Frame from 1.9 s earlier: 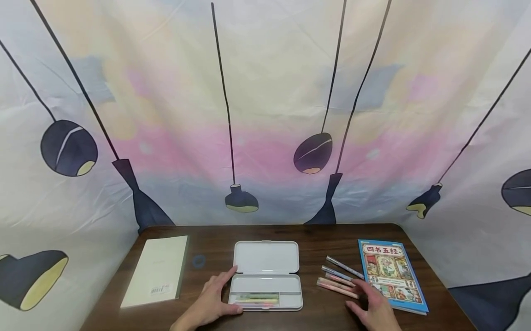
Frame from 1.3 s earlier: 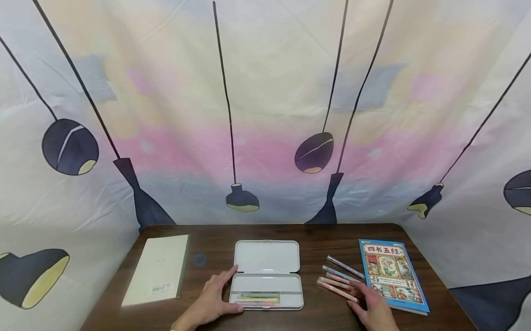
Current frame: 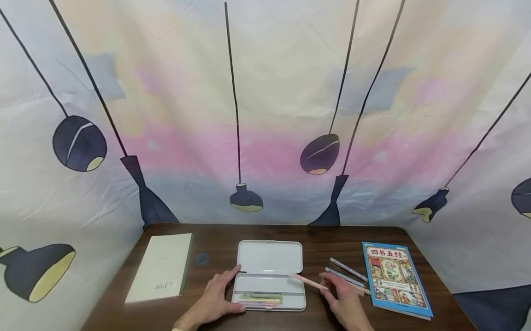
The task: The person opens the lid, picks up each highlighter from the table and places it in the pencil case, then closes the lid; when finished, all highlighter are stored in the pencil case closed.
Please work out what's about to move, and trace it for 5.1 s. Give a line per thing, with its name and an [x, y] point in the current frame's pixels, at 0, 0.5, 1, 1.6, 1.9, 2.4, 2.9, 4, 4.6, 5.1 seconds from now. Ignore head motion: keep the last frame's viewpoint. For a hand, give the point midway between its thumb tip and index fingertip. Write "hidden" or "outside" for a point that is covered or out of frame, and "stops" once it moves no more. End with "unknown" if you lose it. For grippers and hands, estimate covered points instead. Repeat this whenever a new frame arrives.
peach pink highlighter: [312, 283] [276, 283] [270, 286] stops
right hand: [314, 284] [281, 281] [271, 285] [270, 285] [272, 284] [288, 279] [318, 280] [345, 290] stops

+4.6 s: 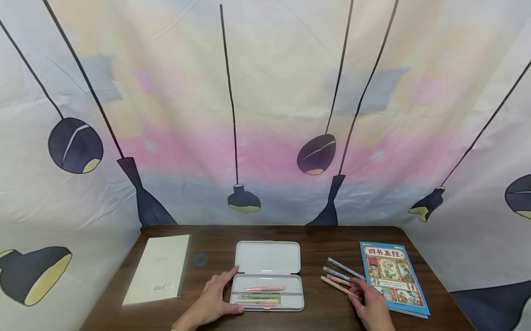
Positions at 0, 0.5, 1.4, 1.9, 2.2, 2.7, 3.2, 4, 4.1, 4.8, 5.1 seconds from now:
pale orange highlighter: [339, 287] [339, 286] [313, 279] [298, 279] [285, 279] [272, 281] [267, 282] stops
right hand: [343, 290] [343, 290] [315, 282] [298, 281] [288, 281] [274, 281] [267, 282] [268, 284] [268, 284] [293, 278] [322, 280]

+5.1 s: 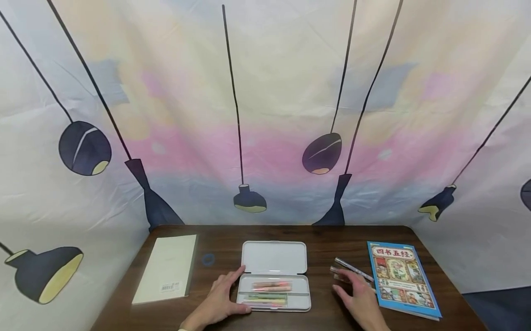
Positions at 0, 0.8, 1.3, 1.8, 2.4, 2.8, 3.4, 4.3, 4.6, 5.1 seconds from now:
pink highlighter: [354, 284] [354, 284] [354, 284] [353, 284] [353, 284] [351, 284] [335, 277] [298, 275] [286, 274] [271, 277]
right hand: [329, 281] [358, 287] [358, 291] [358, 293] [357, 294] [355, 292] [338, 285] [296, 280] [285, 279] [273, 282]

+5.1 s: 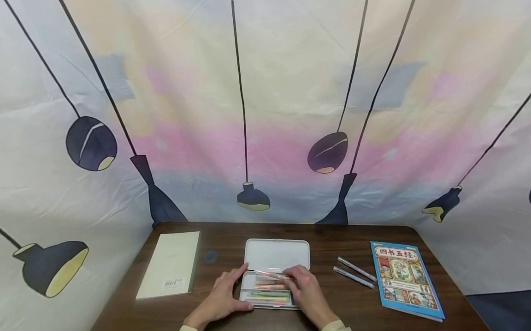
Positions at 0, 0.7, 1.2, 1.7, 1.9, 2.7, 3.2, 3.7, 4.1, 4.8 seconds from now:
right hand: [276, 280] [276, 278] [276, 277] [276, 277] [275, 277] [301, 274] [338, 276] [361, 280] stops

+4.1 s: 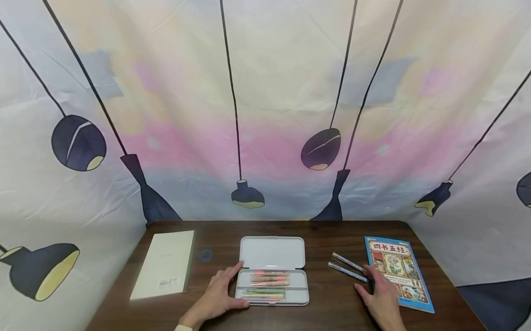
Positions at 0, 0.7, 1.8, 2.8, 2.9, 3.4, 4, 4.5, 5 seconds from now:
light blue highlighter: [348, 272] [348, 273] [347, 274] [321, 269] [315, 268] [288, 267] [271, 273] [267, 277] [267, 277]
right hand: [353, 277] [354, 279] [351, 283] [323, 277] [316, 276] [292, 275] [274, 278] [270, 280] [270, 281]

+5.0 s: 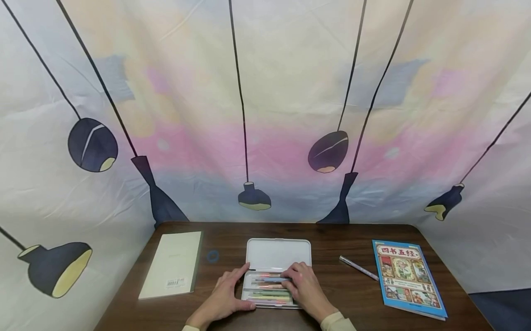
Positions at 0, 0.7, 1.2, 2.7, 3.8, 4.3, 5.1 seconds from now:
pale lavender highlighter: [358, 268] [358, 268] [358, 268] [358, 267] [348, 268] [335, 263] [315, 260]
right hand: [275, 283] [277, 281] [308, 272] [363, 275] [352, 277] [338, 272] [316, 267]

